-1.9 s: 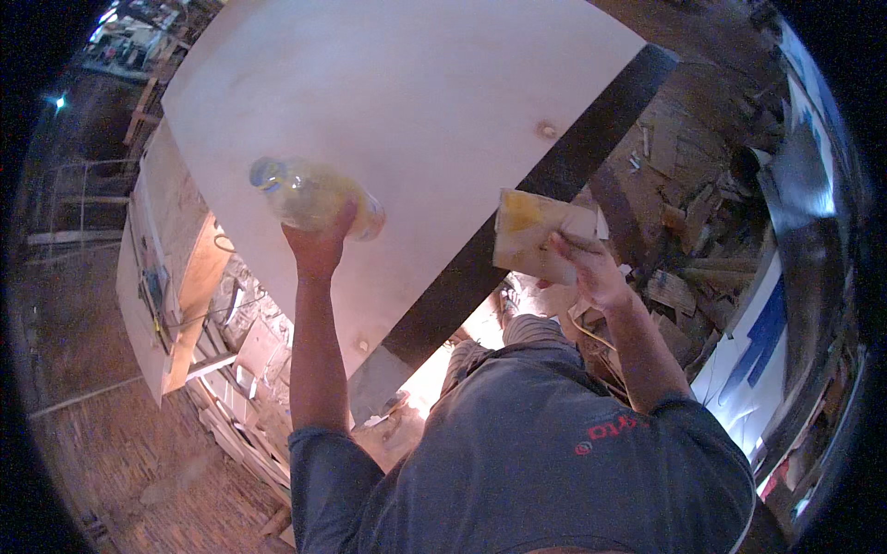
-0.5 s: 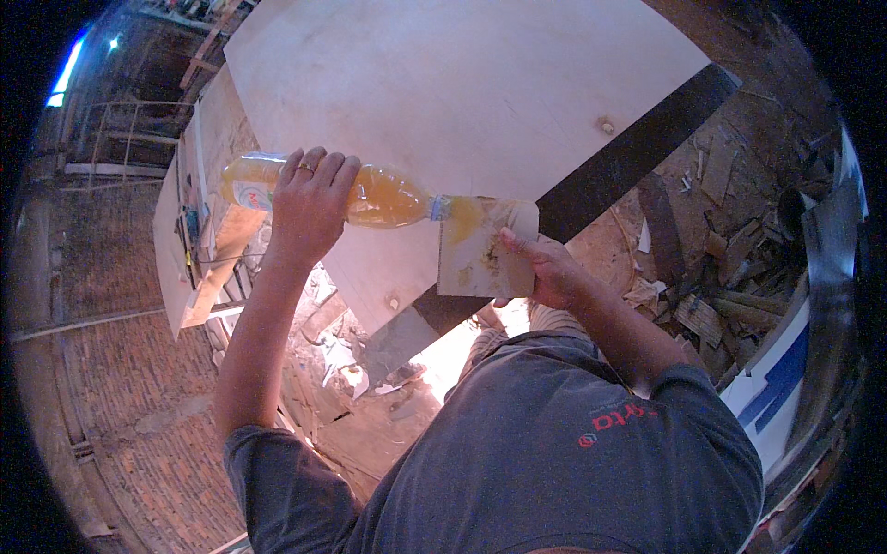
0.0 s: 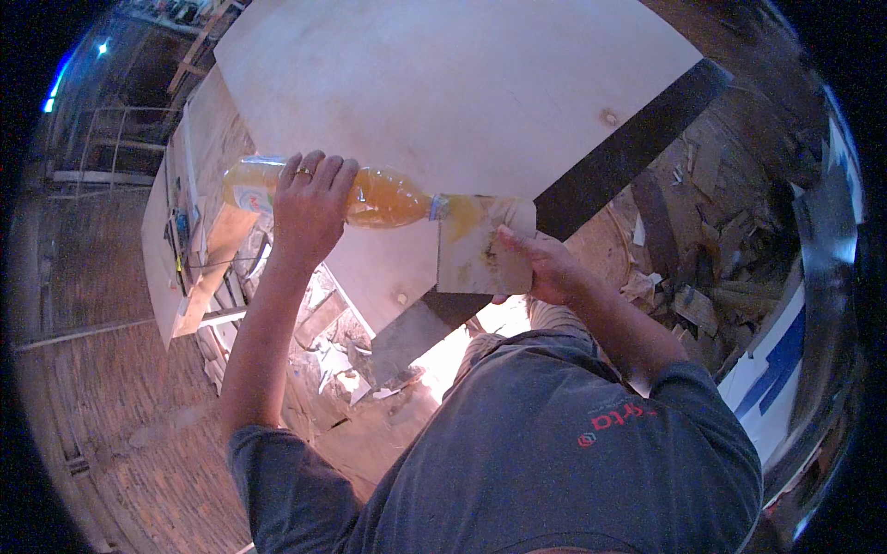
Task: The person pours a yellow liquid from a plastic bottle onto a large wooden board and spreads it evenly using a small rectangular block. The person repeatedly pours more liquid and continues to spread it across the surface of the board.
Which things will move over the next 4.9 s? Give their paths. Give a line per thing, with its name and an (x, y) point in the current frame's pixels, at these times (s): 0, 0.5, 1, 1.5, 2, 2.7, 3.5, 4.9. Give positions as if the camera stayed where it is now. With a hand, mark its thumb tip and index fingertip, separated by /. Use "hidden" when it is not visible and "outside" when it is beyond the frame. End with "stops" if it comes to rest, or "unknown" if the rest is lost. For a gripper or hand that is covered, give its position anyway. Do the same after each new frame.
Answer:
plastic bottle of yellow liquid: (335, 194) (297, 225) (317, 242) (321, 178) (332, 146) (357, 158) stops
small rectangular spreader block: (485, 244) (434, 284) (438, 289) (478, 239) (578, 218) (571, 247) (455, 316) (442, 318)
left hand: (338, 191)/(349, 164) (308, 215)/(315, 195) (327, 245)/(322, 211) (351, 190)/(329, 165) (367, 141)/(336, 126) (372, 212)/(319, 194) (400, 348)/(404, 338) (402, 344)/(406, 336)
right hand: (505, 228)/(480, 232) (455, 272)/(433, 277) (457, 279)/(439, 277) (485, 242)/(477, 226) (595, 215)/(591, 201) (590, 261)/(582, 231) (478, 329)/(450, 315) (463, 329)/(434, 317)

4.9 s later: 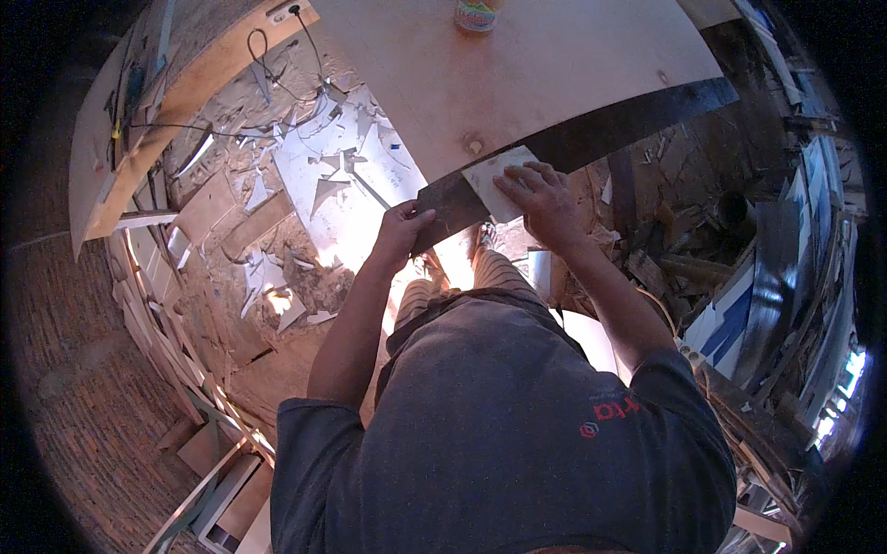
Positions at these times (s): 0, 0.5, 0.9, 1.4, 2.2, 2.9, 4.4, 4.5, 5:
small rectangular spreader block: (504, 183) (517, 227) (477, 200) (478, 197) (484, 209) (466, 208) (472, 189) (453, 195) (469, 243)
left hand: (434, 213)/(435, 207) (436, 211)/(438, 206) (432, 215)/(433, 210) (426, 226)/(428, 224) (419, 235)/(419, 225) (426, 240)/(428, 230) stops
right hand: (523, 200)/(499, 178) (536, 241)/(510, 220) (496, 220)/(471, 196) (494, 216)/(472, 193) (501, 231)/(480, 206) (482, 227)/(460, 201) (489, 209)/(481, 186) (477, 215)/(467, 193) (495, 249)/(477, 239)

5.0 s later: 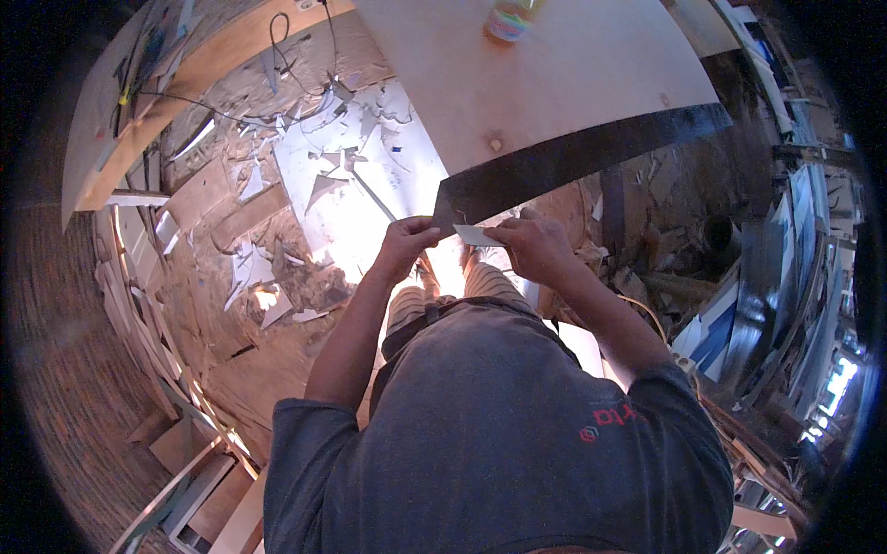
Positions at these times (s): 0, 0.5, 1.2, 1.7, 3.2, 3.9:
small rectangular spreader block: (482, 235) (608, 173) (642, 133) (548, 164) (702, 151) (822, 156)
long dark laminate strip: (579, 152) (570, 154) (581, 156) (579, 153) (631, 109) (658, 139)
left hand: (439, 231)/(440, 222) (430, 237)/(429, 230) (418, 245)/(420, 234) (429, 240)/(432, 229) (316, 226)/(310, 181) (426, 258)/(424, 255)
right hand: (507, 243)/(490, 233) (617, 183)/(616, 179) (650, 144)/(644, 135) (564, 182)/(557, 175) (705, 168)/(691, 146) (815, 157)/(810, 143)

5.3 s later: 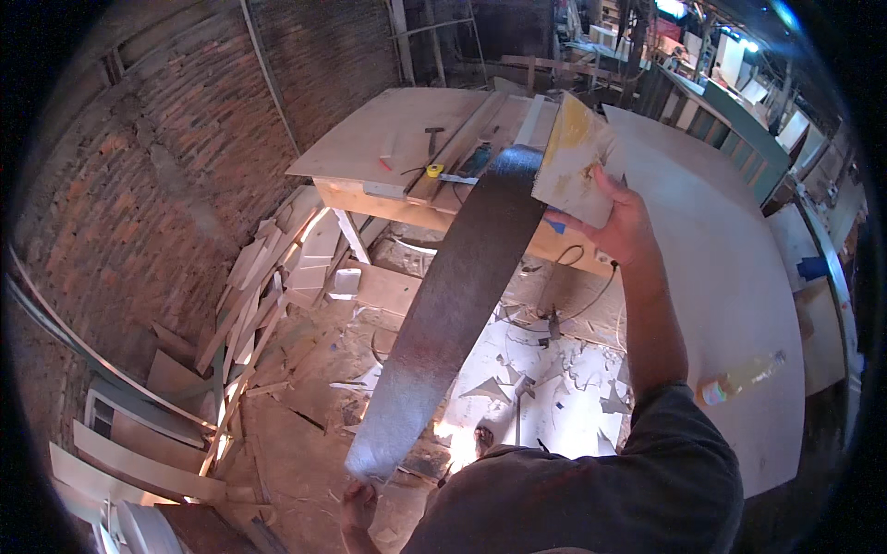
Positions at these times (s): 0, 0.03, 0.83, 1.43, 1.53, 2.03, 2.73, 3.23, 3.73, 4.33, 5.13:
small rectangular spreader block: (578, 161) (574, 153) (473, 24) (463, 40) (471, 40) (483, 100) (566, 191) (664, 304) (707, 305) (711, 296) (731, 242)
long dark laminate strip: (455, 302) (453, 296) (415, 178) (425, 170) (436, 165) (455, 170) (459, 121) stops
left hand: (369, 494)/(362, 488) (368, 488)/(362, 482) (357, 313)/(352, 309) (399, 243)/(400, 241) (408, 235)/(410, 234) (416, 238)/(416, 238) (395, 219)/(396, 223) (485, 114)/(521, 129) (630, 121)/(656, 142) (600, 160)/(603, 156) (528, 227)/(532, 205)
right hand: (599, 169)/(572, 158) (595, 161)/(568, 152) (480, 23)/(475, 24) (469, 40)/(465, 42) (474, 44)/(472, 43) (475, 120)/(480, 101) (566, 192)/(567, 195) (664, 310)/(664, 308) (711, 312)/(708, 314) (698, 297)/(708, 303) (733, 249)/(734, 249)

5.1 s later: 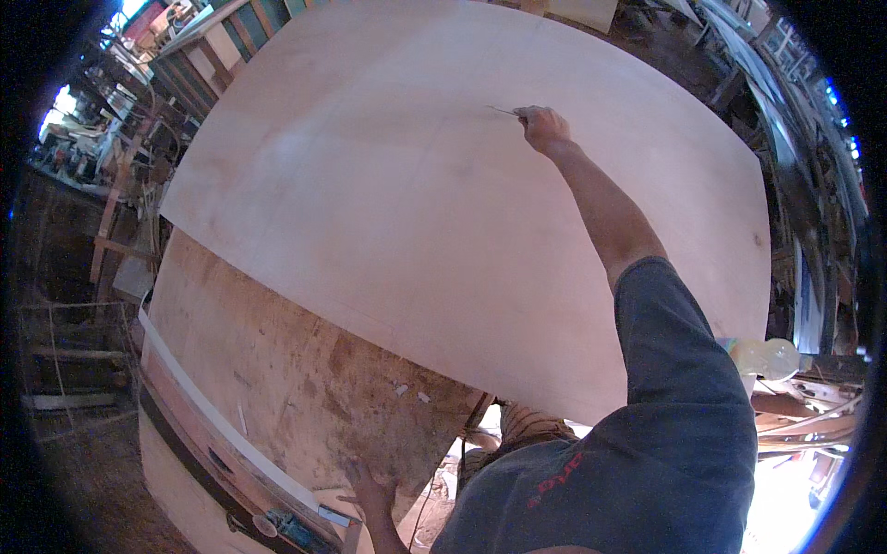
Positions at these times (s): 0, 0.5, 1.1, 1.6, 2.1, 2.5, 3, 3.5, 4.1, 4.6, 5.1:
plastic bottle of yellow liquid: (757, 357) (757, 357) (757, 357) (757, 357) (757, 357) (757, 357) (757, 357) (759, 357) (695, 374) (370, 178) (334, 86)
small rectangular spreader block: (507, 111) (518, 92) (491, 126) (373, 270) (467, 325) (634, 407) (723, 445) (743, 446) (753, 424) (750, 387) (742, 381)
left hand: (399, 479)/(356, 457) (401, 485)/(355, 465) (404, 478)/(360, 456) (404, 467)/(359, 450) (398, 509)/(393, 503) (408, 496)/(391, 478) (615, 446)/(618, 415) (743, 383)/(747, 328) (694, 375)/(688, 331) (377, 201)/(353, 163) (371, 80)/(368, 76)
right hand: (525, 119)/(518, 113) (533, 98)/(529, 98) (497, 133)/(504, 130) (396, 287)/(396, 275) (464, 352)/(470, 334) (641, 424)/(632, 403) (711, 461)/(716, 448) (738, 458)/(743, 446) (738, 436)/(745, 428) (739, 406)/(746, 396) (736, 396)/(740, 389)

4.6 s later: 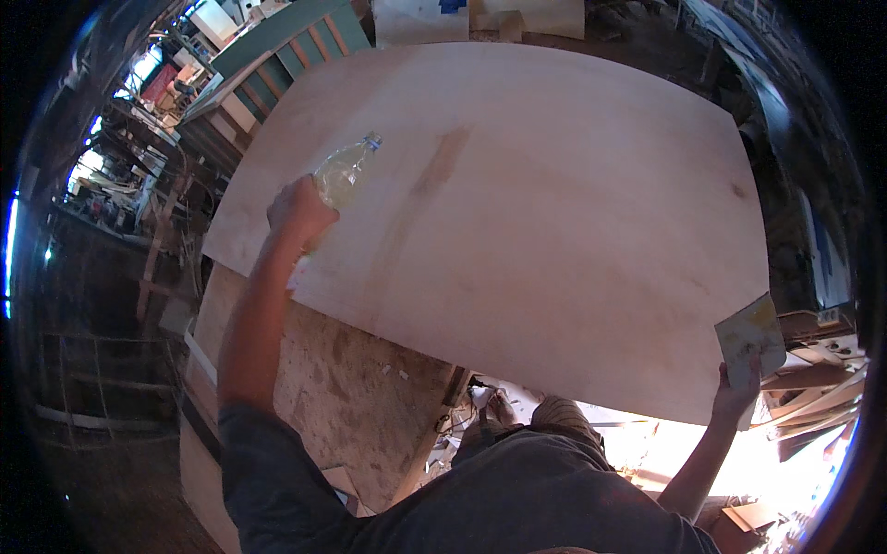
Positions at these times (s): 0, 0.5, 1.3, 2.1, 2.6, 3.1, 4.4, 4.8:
plastic bottle of yellow liquid: (326, 197) (307, 142) (313, 127) (612, 37) (633, 102) (495, 132) (269, 411) (269, 411)
small rectangular spreader block: (750, 339) (743, 337) (745, 343) (745, 363) (742, 284) (633, 174) (403, 132) (424, 118)
left hand: (332, 211)/(317, 189) (332, 132)/(331, 129) (342, 108)/(339, 109) (630, 43)/(628, 38) (634, 120)/(626, 94) (513, 152)/(498, 133) (302, 400)/(276, 409) (341, 425)/(323, 431)
right hand: (739, 362)/(748, 350) (737, 354)/(744, 347) (753, 354)/(749, 352) (745, 377)/(745, 373) (740, 295)/(743, 286) (647, 187)/(641, 172) (417, 129)/(418, 124) (435, 116)/(435, 115)

